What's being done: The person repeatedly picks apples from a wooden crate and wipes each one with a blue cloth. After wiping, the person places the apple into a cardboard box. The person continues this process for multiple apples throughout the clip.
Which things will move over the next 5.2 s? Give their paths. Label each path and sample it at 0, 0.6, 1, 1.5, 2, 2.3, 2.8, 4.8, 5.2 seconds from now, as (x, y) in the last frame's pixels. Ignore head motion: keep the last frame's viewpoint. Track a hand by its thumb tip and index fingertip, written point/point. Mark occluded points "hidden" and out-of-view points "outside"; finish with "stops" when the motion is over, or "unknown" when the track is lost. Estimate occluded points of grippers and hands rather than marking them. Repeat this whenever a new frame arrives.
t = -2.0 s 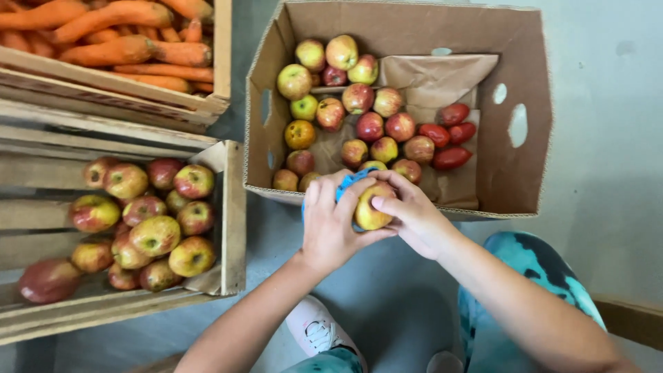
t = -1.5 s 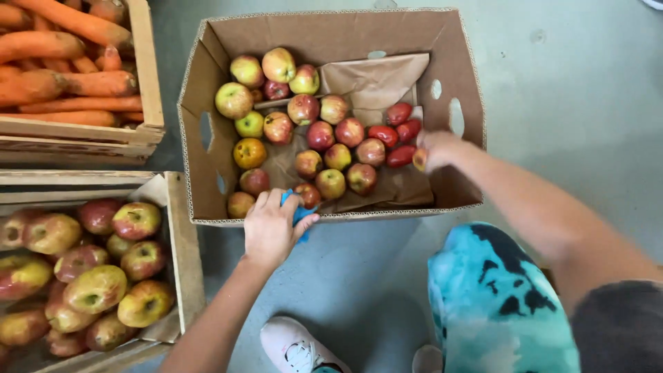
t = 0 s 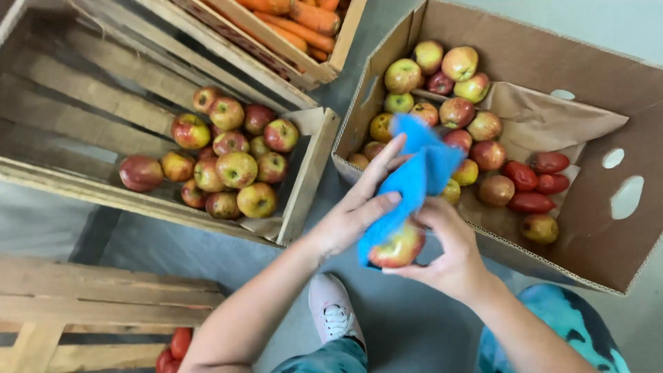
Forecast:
blue cloth: (414, 184) (398, 243) (387, 215) (380, 225) (378, 212) (378, 218) (385, 218) (277, 225) (329, 269)
red apple with yellow-green top: (397, 245) (427, 203) (410, 221) (410, 201) (415, 206) (419, 204) (422, 219) (298, 219) (296, 211)
left hand: (401, 197)/(401, 136) (415, 223)/(423, 188) (399, 240)/(401, 185) (392, 212)/(400, 158) (389, 183)/(397, 196) (395, 211)/(405, 183) (392, 227)/(397, 198) (312, 213)/(289, 164) (284, 264)/(286, 188)
right hand: (388, 266)/(411, 212) (408, 225)/(431, 183) (403, 241)/(395, 195) (405, 222)/(420, 178) (385, 227)/(445, 189) (392, 246)/(435, 174) (414, 258)/(421, 186) (289, 339)/(265, 237) (315, 237)/(314, 177)

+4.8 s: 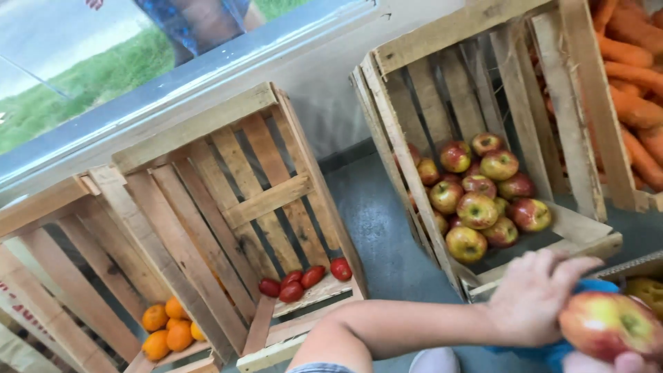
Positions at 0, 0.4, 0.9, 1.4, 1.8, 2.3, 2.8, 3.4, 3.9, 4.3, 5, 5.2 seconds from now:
blue cloth: (580, 311) outside outside outside (625, 368) outside outside outside outside outside outside outside
red apple with yellow-green top: (611, 326) (572, 308) (452, 143) (424, 142) (444, 146) stops
red and yellow apple: hidden hidden hidden (617, 345) (617, 345) (617, 345) outside outside outside outside outside outside
left hand: (587, 323)/(600, 266) (563, 346)/(585, 283) (467, 146)/(470, 119) (448, 139)/(439, 128) outside (657, 330)/outside outside outside outside outside outside outside
right hand: outside/(602, 320) (573, 345)/(598, 292) outside (657, 372)/outside outside outside outside outside outside outside outside outside

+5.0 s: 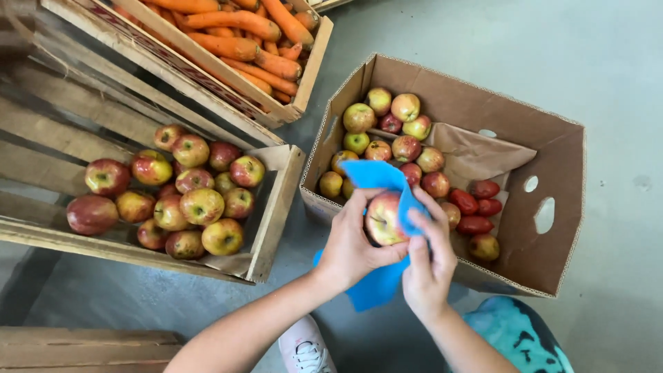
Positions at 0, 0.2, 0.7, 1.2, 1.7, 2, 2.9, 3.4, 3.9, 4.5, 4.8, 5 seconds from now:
blue cloth: (385, 238) (372, 199) (354, 201) (414, 255) (386, 211) (377, 217) (376, 211) (373, 220) (434, 241) (425, 225) (428, 240) (429, 246)
red and yellow apple: (386, 219) (396, 240) (407, 231) (400, 221) (397, 249) (401, 251) (398, 249) (393, 266) (385, 257) (391, 247) (403, 252) (414, 277)
left hand: (413, 249)/(388, 199) (413, 262)/(396, 225) (426, 254)/(404, 216) (421, 251)/(399, 196) (411, 252)/(399, 245) (418, 271)/(392, 241) (378, 270)/(393, 213) (370, 214)/(396, 247) (358, 251)/(402, 230) (385, 281)/(378, 214) (405, 288)/(389, 220) (408, 289)/(410, 242)
right hand: (415, 246)/(402, 225) (430, 233)/(393, 226) (443, 267)/(411, 211) (467, 205)/(442, 187) (446, 263)/(407, 241) (455, 292)/(399, 229) (400, 310)/(430, 237) (389, 320)/(421, 258) (460, 292)/(453, 240) (441, 257)/(437, 240) (458, 281)/(428, 251) (473, 297)/(436, 276)

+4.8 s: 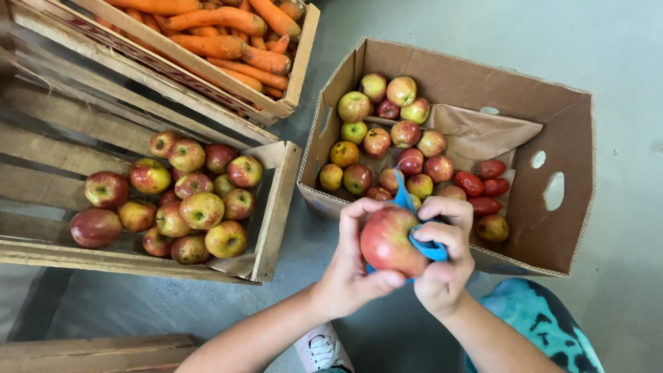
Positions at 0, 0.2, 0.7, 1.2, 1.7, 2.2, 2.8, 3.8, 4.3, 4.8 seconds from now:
blue cloth: (420, 228) (421, 235) (412, 270) (344, 234) (373, 206) (399, 219) (374, 255) (373, 199) (395, 206) (404, 251)
red and yellow apple: (395, 242) (407, 268) (386, 229) (402, 243) (388, 227) (368, 199) (385, 211) (388, 255) (401, 259) (400, 279)
left hand: (397, 280)/(379, 210) (398, 282)/(402, 231) (367, 228)/(382, 201) (405, 282)/(375, 232) (393, 247)/(396, 199) (391, 234)/(358, 173) (401, 246)/(362, 175) (401, 289)/(386, 225) (406, 292)/(394, 222) (416, 310)/(410, 274)
right hand: (452, 269)/(422, 239) (467, 286)/(431, 265) (459, 180)/(434, 183) (450, 199)/(393, 204) (397, 199)/(389, 184) (410, 210)/(405, 194) (410, 203)/(395, 191) (400, 266)/(395, 234) (410, 274)/(404, 223) (431, 322)/(394, 265)

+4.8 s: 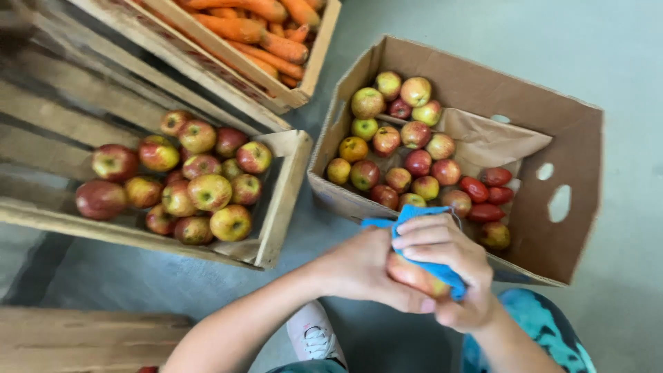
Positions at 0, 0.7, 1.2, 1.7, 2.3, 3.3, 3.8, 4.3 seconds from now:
blue cloth: (425, 243) (397, 257) (398, 234) (391, 214) (399, 218) (431, 300) (469, 292) (481, 225)
red and yellow apple: (417, 271) (334, 184) (133, 119) (141, 121) stops
red and green streaked apple: (365, 175) (365, 175) (365, 175) (365, 175) (409, 125) (472, 248) (481, 237) (467, 245)
left hand: (431, 303)/(424, 268) (335, 201)/(332, 160) (144, 117)/(139, 103) (364, 140)/(374, 130) (399, 153)/(398, 119) (449, 256)/(474, 220) (473, 262)/(475, 207) (465, 279)/(452, 208)
right hand: (451, 313)/(412, 257) (415, 187)/(422, 207) (408, 202)/(417, 210) (393, 208)/(415, 214) (406, 214)/(414, 206) (495, 209)/(463, 185) (507, 208)/(477, 198) (500, 249)/(468, 213)

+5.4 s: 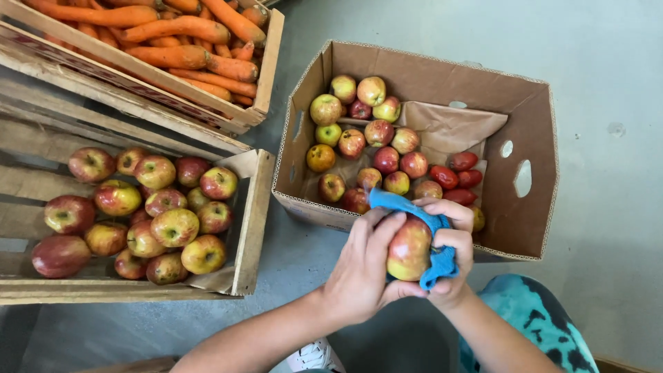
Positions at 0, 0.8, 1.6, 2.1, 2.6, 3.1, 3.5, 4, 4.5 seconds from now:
blue cloth: (427, 233) (401, 295) (420, 283) (390, 231) (381, 235) (380, 231) (386, 226) (369, 247) (391, 253)
red and green streaked apple: (409, 249) (404, 236) (396, 220) (189, 165) (183, 187) stops
yellow apple with red blush: (331, 188) (331, 188) (331, 188) (331, 188) (331, 188) (336, 191) (372, 137) (352, 229) (382, 205)
left hand: (425, 293)/(400, 218) (406, 275)/(408, 242) (399, 247)/(390, 194) (197, 186)/(185, 152) (262, 147)/(269, 138) (339, 185)/(338, 186) (381, 166)/(362, 119) (372, 246)/(353, 185) (396, 242)/(375, 176)
right hand: (445, 287)/(433, 247) (472, 246)/(430, 217) (415, 206)/(412, 225) (398, 193)/(407, 198) (387, 211)/(401, 222) (382, 225)/(396, 227) (393, 210)/(404, 217) (402, 213)/(386, 179) (410, 210)/(378, 206)

